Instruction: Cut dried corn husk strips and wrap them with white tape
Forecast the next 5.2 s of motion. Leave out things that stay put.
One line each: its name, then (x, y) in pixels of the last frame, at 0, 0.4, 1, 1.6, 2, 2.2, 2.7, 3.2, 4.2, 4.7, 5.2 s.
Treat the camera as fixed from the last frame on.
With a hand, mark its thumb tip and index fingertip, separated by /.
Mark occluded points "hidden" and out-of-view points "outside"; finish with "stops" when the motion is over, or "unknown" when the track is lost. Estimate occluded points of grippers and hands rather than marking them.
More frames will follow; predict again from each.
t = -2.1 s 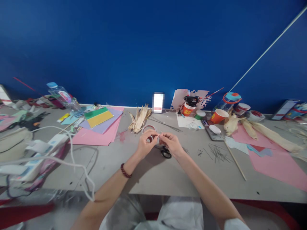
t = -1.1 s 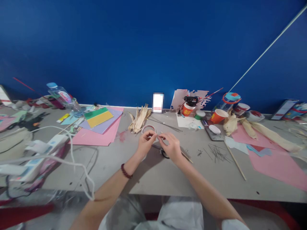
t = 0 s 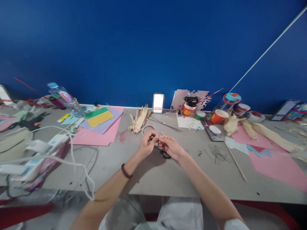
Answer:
left hand: (158, 137)/(157, 138) (158, 136)/(158, 137) (153, 138)/(151, 142) (158, 136)/(157, 136) (155, 133)/(155, 136) (156, 134)/(156, 136) (160, 137)/(159, 141) (157, 135)/(157, 138) stops
right hand: (160, 138)/(160, 141) (161, 138)/(162, 139) (161, 136)/(159, 136) (161, 136)/(159, 135) (163, 135)/(162, 132) (163, 134)/(161, 132) (163, 134)/(162, 137) (164, 134)/(162, 136) (163, 136)/(161, 137) (165, 136)/(163, 134) (166, 135)/(162, 134)

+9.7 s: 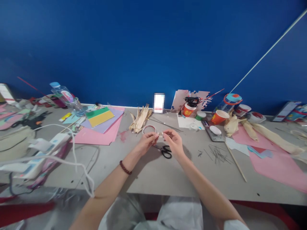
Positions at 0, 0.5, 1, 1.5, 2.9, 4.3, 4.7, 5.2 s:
left hand: (159, 135)/(158, 139) (160, 138)/(159, 141) (161, 140)/(159, 143) (159, 135)/(158, 137) (156, 135)/(158, 133) stops

